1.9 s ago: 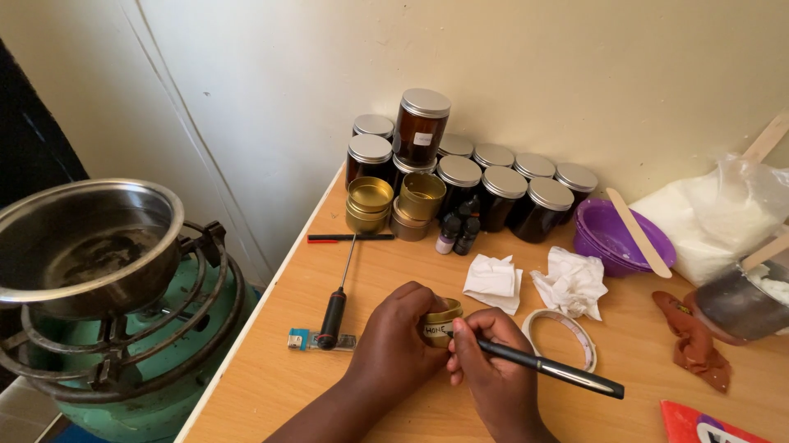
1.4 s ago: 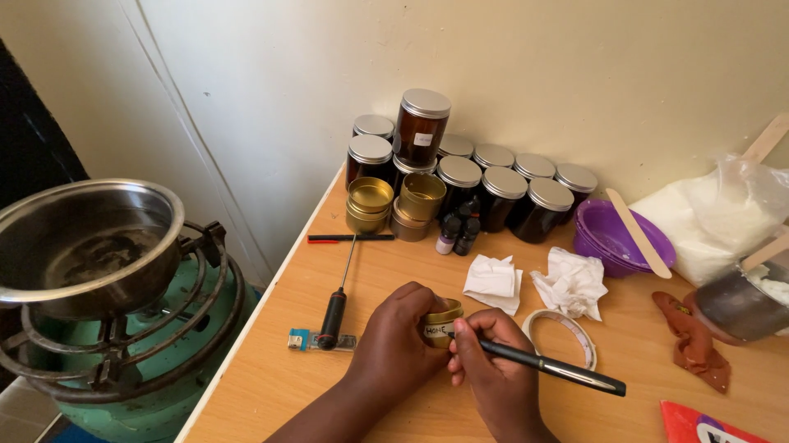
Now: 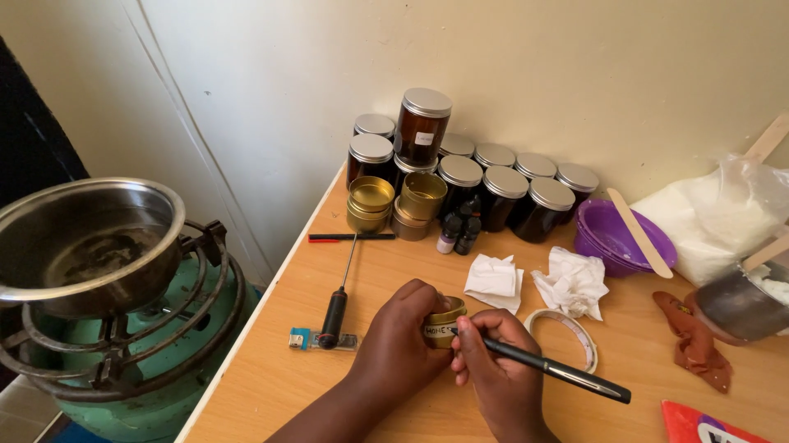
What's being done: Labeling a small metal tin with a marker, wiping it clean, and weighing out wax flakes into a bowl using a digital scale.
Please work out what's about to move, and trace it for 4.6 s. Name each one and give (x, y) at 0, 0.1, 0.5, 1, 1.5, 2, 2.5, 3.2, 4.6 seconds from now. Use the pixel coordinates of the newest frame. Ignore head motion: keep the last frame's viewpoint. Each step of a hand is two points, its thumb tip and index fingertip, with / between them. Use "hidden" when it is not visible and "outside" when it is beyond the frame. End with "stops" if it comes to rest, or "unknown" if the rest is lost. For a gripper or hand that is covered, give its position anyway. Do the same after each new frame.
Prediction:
left hand: (458, 337)/(446, 318) (455, 339)/(446, 317) (455, 338)/(445, 321) (457, 339)/(445, 321) (458, 337)/(445, 318) (457, 340)/(442, 320) (458, 339)/(441, 319) (457, 340)/(438, 323) (459, 341)/(460, 305)
right hand: (462, 325)/(460, 332) (460, 327)/(459, 332) (459, 326)/(459, 334) (461, 326)/(461, 337) (466, 322)/(464, 329) (465, 323)/(462, 329) (462, 325)/(460, 334) (461, 325)/(459, 337) (481, 318)/(476, 328)

